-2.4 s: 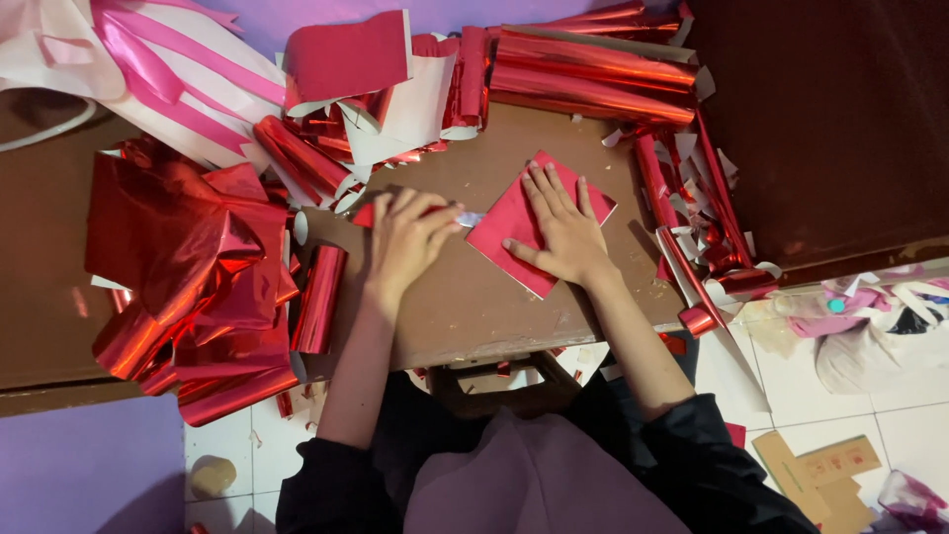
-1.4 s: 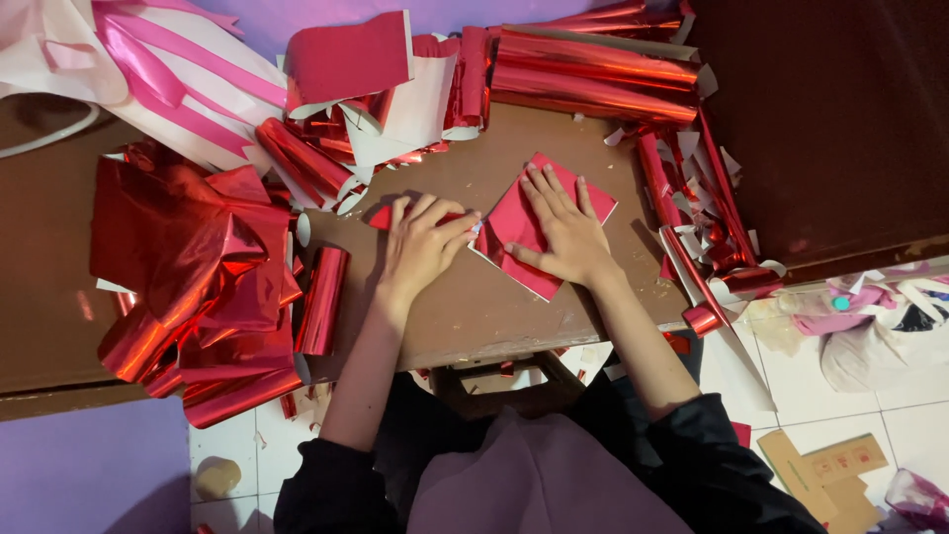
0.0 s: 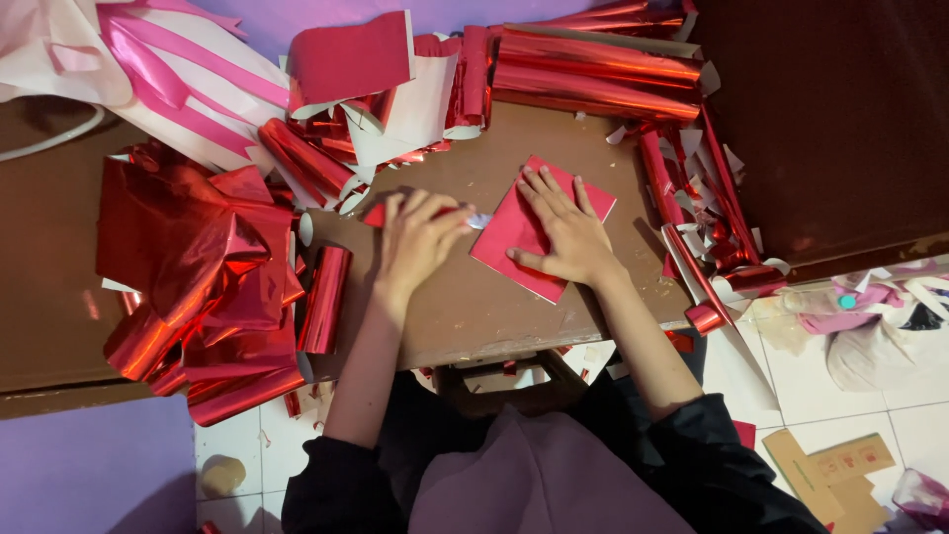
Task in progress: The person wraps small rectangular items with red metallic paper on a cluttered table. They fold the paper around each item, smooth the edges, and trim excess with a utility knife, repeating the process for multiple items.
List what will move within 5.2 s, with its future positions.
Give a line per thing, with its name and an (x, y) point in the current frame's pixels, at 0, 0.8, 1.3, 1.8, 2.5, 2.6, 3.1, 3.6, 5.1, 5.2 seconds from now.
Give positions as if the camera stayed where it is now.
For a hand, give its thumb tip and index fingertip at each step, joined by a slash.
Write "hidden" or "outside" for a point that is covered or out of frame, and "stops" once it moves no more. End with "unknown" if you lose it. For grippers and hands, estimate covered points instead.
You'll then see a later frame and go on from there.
red utility knife: (426, 218) (428, 220) (432, 223) (433, 224) (428, 220) (432, 225) (431, 220) (438, 207) (445, 202) (447, 204)
left hand: (468, 230)/(468, 217) (473, 231)/(473, 219) (477, 235)/(476, 220) (479, 235)/(478, 222) (471, 229)/(470, 217) (479, 234)/(479, 221) (476, 231)/(475, 218) (478, 217)/(476, 205) (485, 200)/(483, 186) (489, 205)/(488, 190)
right hand: (508, 258)/(517, 185) (508, 259)/(515, 188) (503, 264)/(514, 188) (503, 270)/(515, 186) (503, 278)/(513, 189) (505, 279)/(512, 189) (498, 283)/(512, 190) (503, 243)/(528, 179) (503, 250)/(524, 180) (504, 251)/(523, 180)

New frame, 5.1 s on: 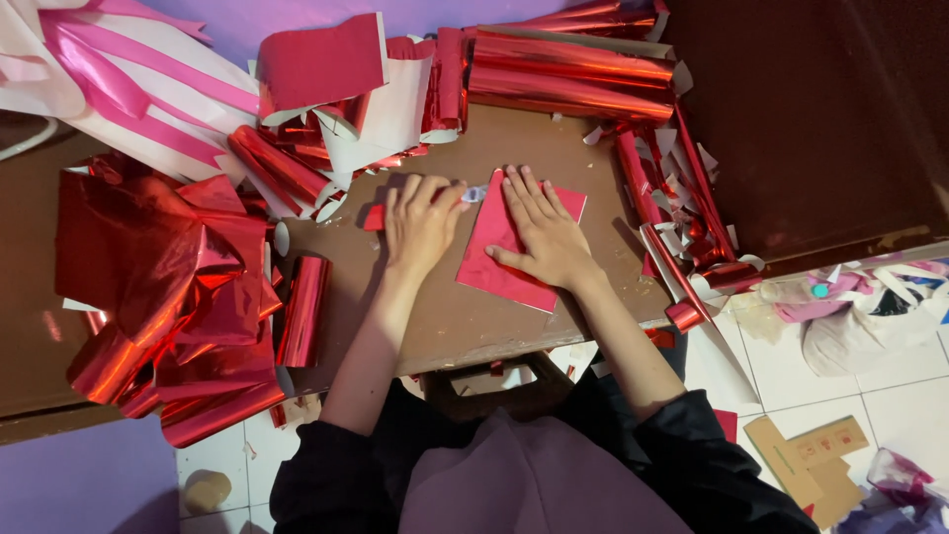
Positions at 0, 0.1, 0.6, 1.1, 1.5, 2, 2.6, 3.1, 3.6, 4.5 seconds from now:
red utility knife: (424, 208) (426, 209) (429, 209) (428, 202) (409, 199) (383, 211) stops
folded red metallic paper: (522, 240) (521, 240) (520, 243) (517, 243) (511, 238) (498, 248) (326, 38) (344, 73) stops
red metallic paper sheet: (574, 59) (574, 59) (574, 59) (574, 59) (574, 59) (574, 59) (574, 59) (574, 59) (572, 62) (526, 146)
left hand: (464, 205)/(461, 191) (468, 210)/(467, 196) (474, 207)/(468, 193) (469, 203)/(461, 185) (438, 191)/(430, 173) (490, 230)/(476, 205) (352, 96)/(354, 61) (532, 49)/(557, 4) (530, 61)/(535, 41) (485, 161)/(473, 139)
right hand: (484, 255)/(503, 184) (485, 256)/(502, 184) (486, 265)/(492, 190) (486, 269)/(492, 193) (484, 264)/(502, 189) (496, 263)/(524, 173) (510, 220)/(520, 180) (512, 218)/(520, 184) (513, 221)/(520, 189) (552, 203)/(606, 144)

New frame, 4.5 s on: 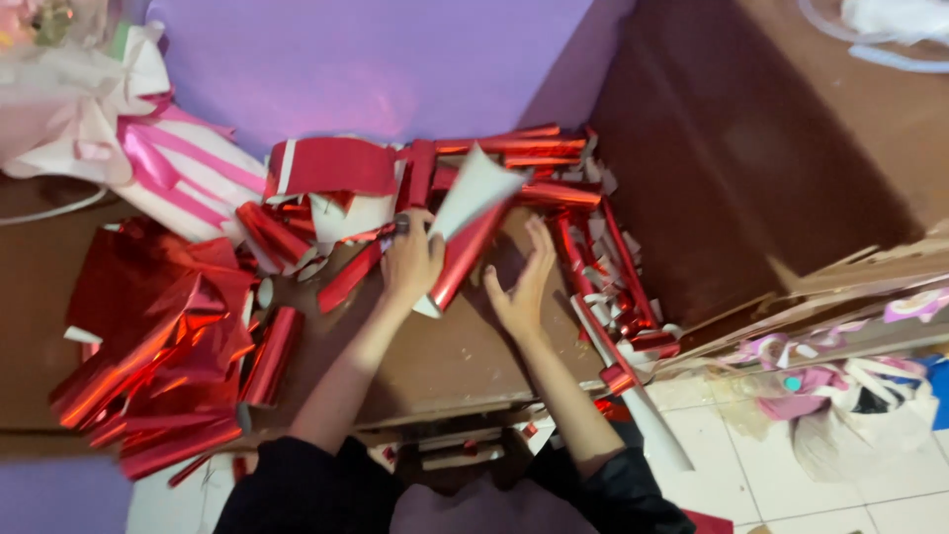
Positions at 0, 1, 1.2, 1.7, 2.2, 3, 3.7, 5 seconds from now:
red metallic paper sheet: (472, 225) (435, 268) (439, 256) (439, 247) (447, 259) (453, 277) (445, 278) (438, 281)
left hand: (439, 236)/(431, 219) (397, 330)/(409, 294) (413, 302)/(400, 317) (405, 272)/(378, 292) (411, 280)/(394, 295) (415, 282)/(403, 267) (461, 278)/(437, 258) (451, 296)/(444, 258)
right hand: (489, 270)/(527, 224) (480, 270)/(482, 281) (479, 275)/(484, 281) (478, 274)/(495, 282) (486, 279)/(499, 252) (478, 262)/(476, 244) (480, 279)/(473, 268) (492, 288)/(487, 287)

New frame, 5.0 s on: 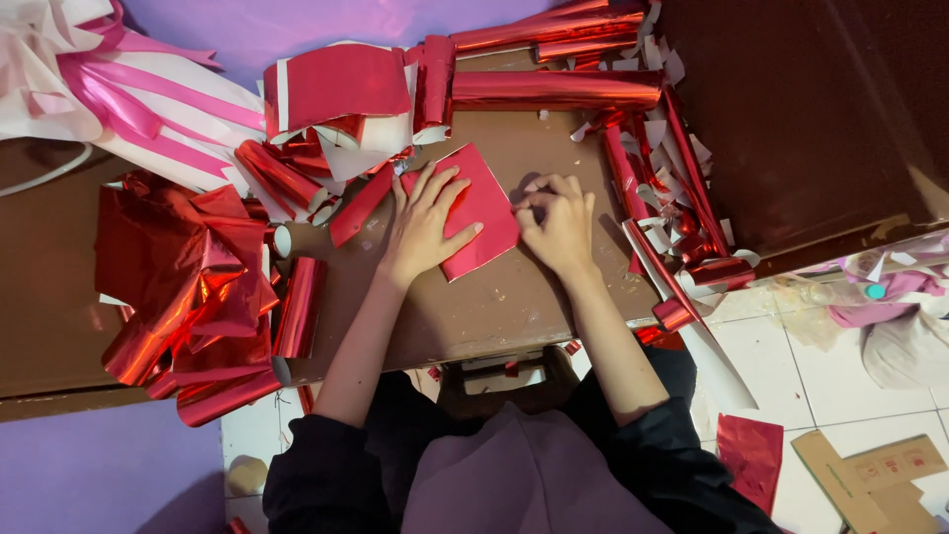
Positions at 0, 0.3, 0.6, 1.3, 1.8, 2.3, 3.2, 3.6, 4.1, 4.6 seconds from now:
red utility knife: (368, 200) (368, 200) (365, 196) (336, 167) (423, 169) (359, 181) (390, 207) (401, 209) (406, 215) (362, 168)
left hand: (478, 227)/(468, 183) (470, 212)/(466, 185) (390, 196)/(370, 175) (325, 144)/(345, 157) (450, 179)/(420, 156) (408, 176)/(381, 165) (411, 219)/(373, 195) (425, 221)/(383, 191) (438, 230)/(395, 198) (388, 178)/(350, 153)
right hand: (524, 215)/(518, 215) (495, 227)/(487, 212) (491, 227)/(483, 214) (489, 233)/(484, 215) (483, 232)/(484, 215) (466, 237)/(483, 217) stops

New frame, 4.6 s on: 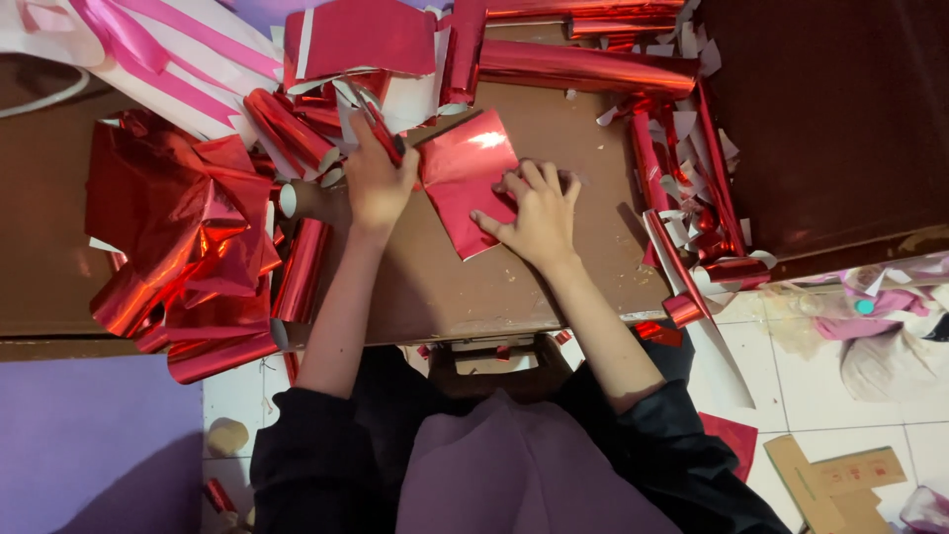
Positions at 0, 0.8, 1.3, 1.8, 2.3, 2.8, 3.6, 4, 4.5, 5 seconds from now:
red utility knife: (380, 132) (367, 125) (395, 200) (384, 225) (383, 220) (408, 188) (407, 179) (417, 201) (419, 223) (412, 182)
red metallic paper sheet: (472, 182) (470, 188) (487, 189) (478, 195) (487, 193) (501, 188) stops
left hand: (405, 146)/(368, 115) (392, 130)/(352, 107) (394, 174)/(382, 190) (414, 191)/(401, 184) (377, 233)/(391, 221) (440, 194)/(431, 170) (455, 175)/(443, 164) (462, 190)/(451, 178) (464, 216)/(457, 202) (455, 165)/(444, 155)
right hand: (480, 216)/(503, 197) (483, 208)/(501, 197) (513, 190)/(522, 164) (505, 205)/(502, 180) (497, 214)/(476, 198) (482, 223)/(481, 188) (472, 232)/(485, 178) stops

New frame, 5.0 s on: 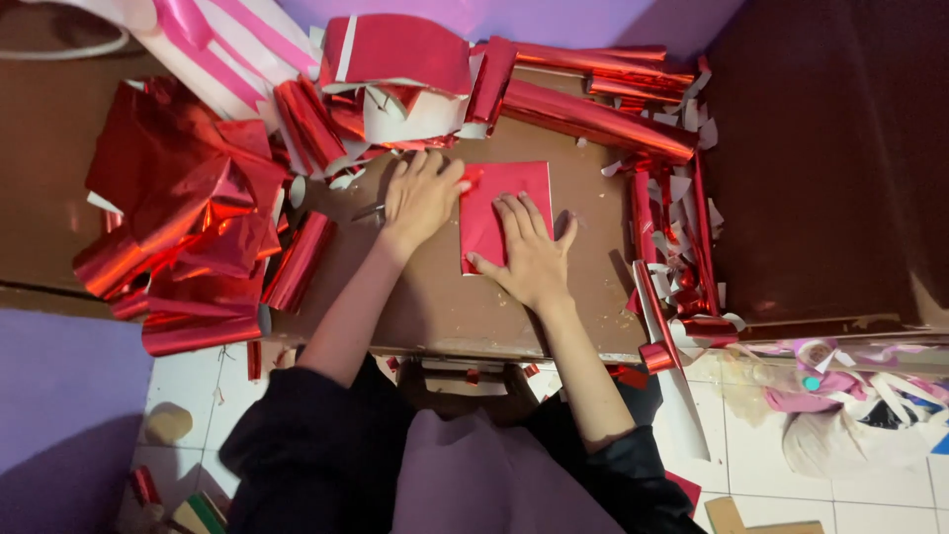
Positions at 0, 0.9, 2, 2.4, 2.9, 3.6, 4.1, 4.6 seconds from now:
red utility knife: (421, 196) (414, 225) (412, 256) (415, 231) (418, 202) (422, 191) (426, 187) (404, 263)
left hand: (465, 187)/(456, 176) (461, 222)/(454, 213) (462, 251)/(455, 240) (464, 223)/(457, 213) (465, 182)/(455, 175) (465, 172)/(452, 163) (465, 163)/(454, 153) (455, 255)/(449, 251)
right hand: (471, 254)/(494, 204) (488, 246)/(494, 204) (489, 246)/(493, 204) (488, 246)/(493, 205) (487, 245)/(491, 204) (487, 244)/(491, 203) (483, 244)/(490, 203) (491, 244)/(495, 220)

